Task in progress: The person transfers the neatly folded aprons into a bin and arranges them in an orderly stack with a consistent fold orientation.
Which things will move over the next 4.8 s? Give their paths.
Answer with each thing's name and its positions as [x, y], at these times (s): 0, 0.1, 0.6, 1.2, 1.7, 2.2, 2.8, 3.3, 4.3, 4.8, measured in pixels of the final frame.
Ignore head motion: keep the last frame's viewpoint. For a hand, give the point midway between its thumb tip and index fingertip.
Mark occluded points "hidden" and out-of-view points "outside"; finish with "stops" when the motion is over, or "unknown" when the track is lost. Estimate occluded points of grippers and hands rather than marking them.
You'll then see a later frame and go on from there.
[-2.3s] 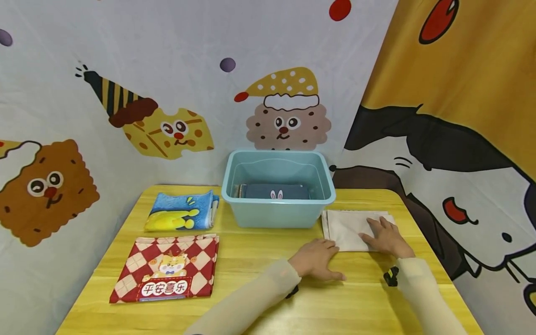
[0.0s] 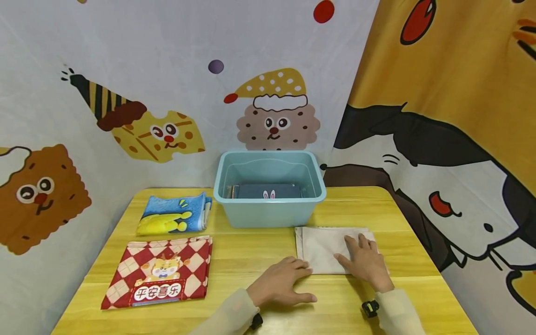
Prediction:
folded off-white apron: [337, 250] [334, 250] [323, 251] [311, 252] [302, 253] [290, 253] [278, 256] stops
left hand: [317, 286] [315, 286] [302, 286] [286, 286] [275, 285] [264, 288] [251, 287] [252, 271] [244, 254] [243, 257]
right hand: [343, 248] [341, 248] [331, 249] [319, 254] [309, 257] [298, 258] [286, 260] [296, 256] [314, 255] [314, 256]

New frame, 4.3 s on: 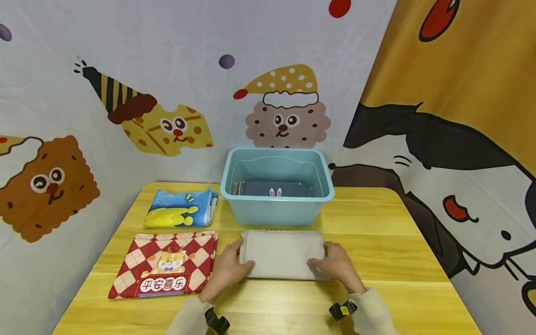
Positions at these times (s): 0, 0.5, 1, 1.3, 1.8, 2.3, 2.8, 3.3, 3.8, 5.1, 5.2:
folded off-white apron: [283, 254] [285, 254] [284, 254] [281, 254] [279, 251] [279, 242] [278, 230] [278, 218] [277, 197] [278, 168] [278, 168]
left hand: [249, 251] [248, 254] [250, 253] [247, 250] [241, 241] [238, 229] [238, 215] [236, 202] [237, 184] [241, 156] [242, 155]
right hand: [319, 255] [320, 256] [317, 253] [318, 250] [317, 245] [322, 235] [322, 222] [322, 210] [319, 191] [316, 162] [315, 162]

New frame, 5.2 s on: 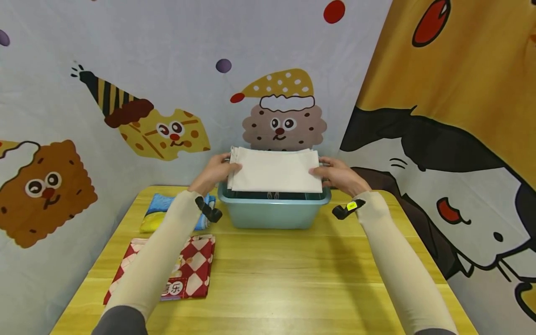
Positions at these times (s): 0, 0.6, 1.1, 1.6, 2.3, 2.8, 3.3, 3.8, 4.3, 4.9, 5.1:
folded off-white apron: [275, 171] [272, 192] stops
left hand: [239, 158] [233, 156] [235, 162] [229, 176] [206, 193] [187, 208] [174, 226] [168, 249] [167, 264] stops
right hand: [312, 165] [316, 165] [306, 170] [291, 181] [269, 196] [252, 207] [230, 225] [208, 252] [195, 275] [192, 278] [192, 278]

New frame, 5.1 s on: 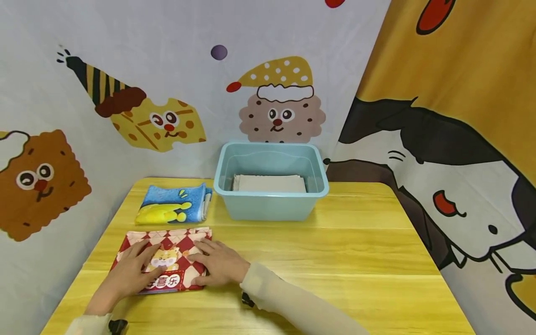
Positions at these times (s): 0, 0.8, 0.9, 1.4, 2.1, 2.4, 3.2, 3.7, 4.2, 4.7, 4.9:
folded red checkered apron: [162, 261] [172, 261] [174, 262] [185, 262] [202, 262] [211, 261] [234, 258] [247, 257] [258, 255] stops
left hand: [164, 258] [175, 259] [178, 259] [188, 258] [203, 259] [213, 257] [237, 255] [249, 253] [259, 252] [253, 250] [247, 243]
right hand: [188, 270] [199, 272] unknown

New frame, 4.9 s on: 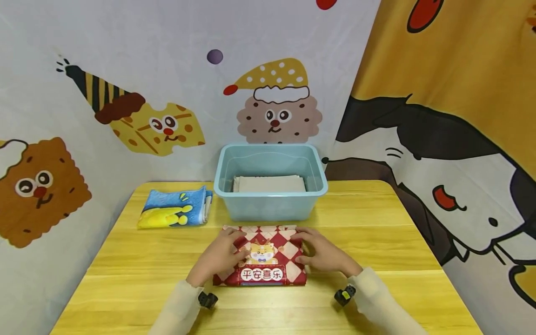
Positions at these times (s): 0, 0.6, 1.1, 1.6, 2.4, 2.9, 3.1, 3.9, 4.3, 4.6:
folded red checkered apron: [260, 256] [260, 256] [261, 256] [262, 257] [259, 254] [261, 253] [261, 253] [263, 252] [265, 249] [268, 243]
left hand: [248, 244] [224, 239] [222, 244] [222, 249] [222, 249] [224, 247] [223, 245] [223, 243] [224, 239] [225, 232]
right hand: [295, 250] [305, 238] [304, 250] [300, 250] [297, 254] [298, 249] [296, 246] [303, 239] [308, 236] [312, 231]

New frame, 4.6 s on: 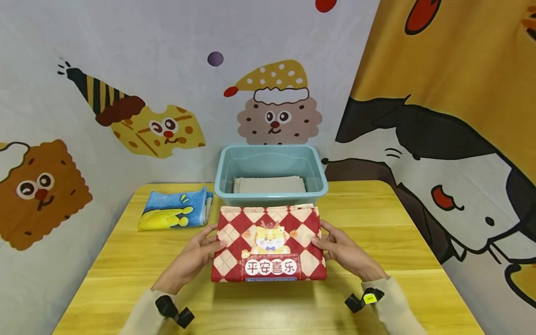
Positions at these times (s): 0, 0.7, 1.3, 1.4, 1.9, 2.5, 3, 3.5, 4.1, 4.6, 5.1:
folded red checkered apron: [269, 244] [270, 215] [269, 192] [270, 188] [269, 173] [268, 166] [268, 171] [267, 187] stops
left hand: [226, 233] [225, 205] [226, 182] [226, 178] [227, 164] [231, 156] [227, 154] [216, 156] [213, 171] [196, 183] [182, 193]
right hand: [312, 231] [316, 203] [315, 180] [314, 176] [311, 162] [307, 154] [310, 154] [308, 158] [283, 170] [257, 181] [231, 197]

